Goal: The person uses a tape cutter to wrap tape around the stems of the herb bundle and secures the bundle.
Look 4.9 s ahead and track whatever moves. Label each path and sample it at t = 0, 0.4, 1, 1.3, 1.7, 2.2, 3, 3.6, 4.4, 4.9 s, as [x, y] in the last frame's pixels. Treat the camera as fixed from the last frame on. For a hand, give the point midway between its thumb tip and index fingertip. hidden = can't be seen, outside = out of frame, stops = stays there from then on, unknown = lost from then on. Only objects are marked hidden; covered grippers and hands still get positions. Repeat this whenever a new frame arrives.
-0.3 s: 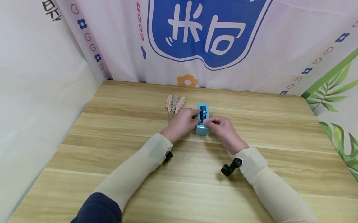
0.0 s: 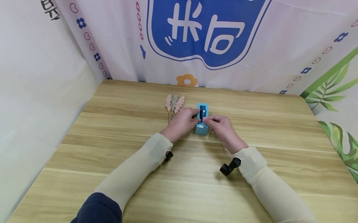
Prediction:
right hand: [198, 120] [198, 120] [198, 121] [198, 123] [199, 125] [199, 129] [198, 136] [198, 140] [197, 145] [198, 150]

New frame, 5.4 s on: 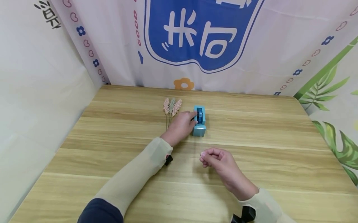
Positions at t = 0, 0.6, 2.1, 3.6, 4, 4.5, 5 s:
pink and green dried herb bundle: [170, 114] [170, 114] [172, 116] [162, 131] [170, 149] [191, 151] [215, 145]
left hand: [193, 117] [184, 118] [161, 132] [131, 144] [138, 158] [161, 156] [184, 150]

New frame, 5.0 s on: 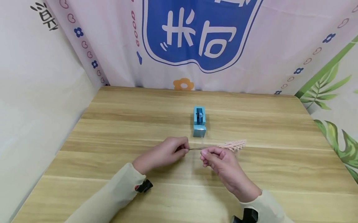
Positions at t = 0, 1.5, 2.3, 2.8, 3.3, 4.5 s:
pink and green dried herb bundle: [215, 147] [225, 147] [222, 147] [223, 148] [221, 149] [222, 152]
left hand: [184, 151] [194, 149] stops

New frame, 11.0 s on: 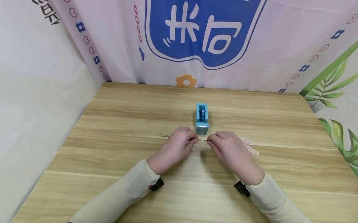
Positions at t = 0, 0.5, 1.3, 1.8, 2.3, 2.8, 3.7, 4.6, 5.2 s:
pink and green dried herb bundle: [223, 143] [222, 142] [221, 140] [221, 139] [221, 139] [220, 138] [221, 138] [220, 135] [220, 135]
right hand: [203, 142] [204, 142] [202, 141] [202, 140] [202, 139] [203, 138] [203, 138] [202, 136] [203, 135]

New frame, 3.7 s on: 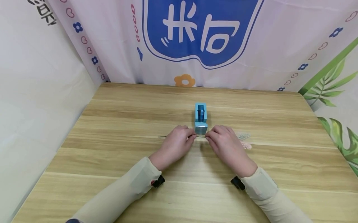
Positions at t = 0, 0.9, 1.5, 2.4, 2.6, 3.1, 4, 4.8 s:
pink and green dried herb bundle: [219, 138] [219, 134] [219, 134] [220, 136] [220, 135] [223, 134] [225, 134] [226, 132]
left hand: [191, 137] [190, 136] [191, 135] [191, 134] [192, 133] [193, 133] [192, 119] [195, 120]
right hand: [201, 138] [201, 135] [202, 134] [202, 135] [202, 134] [197, 133] stops

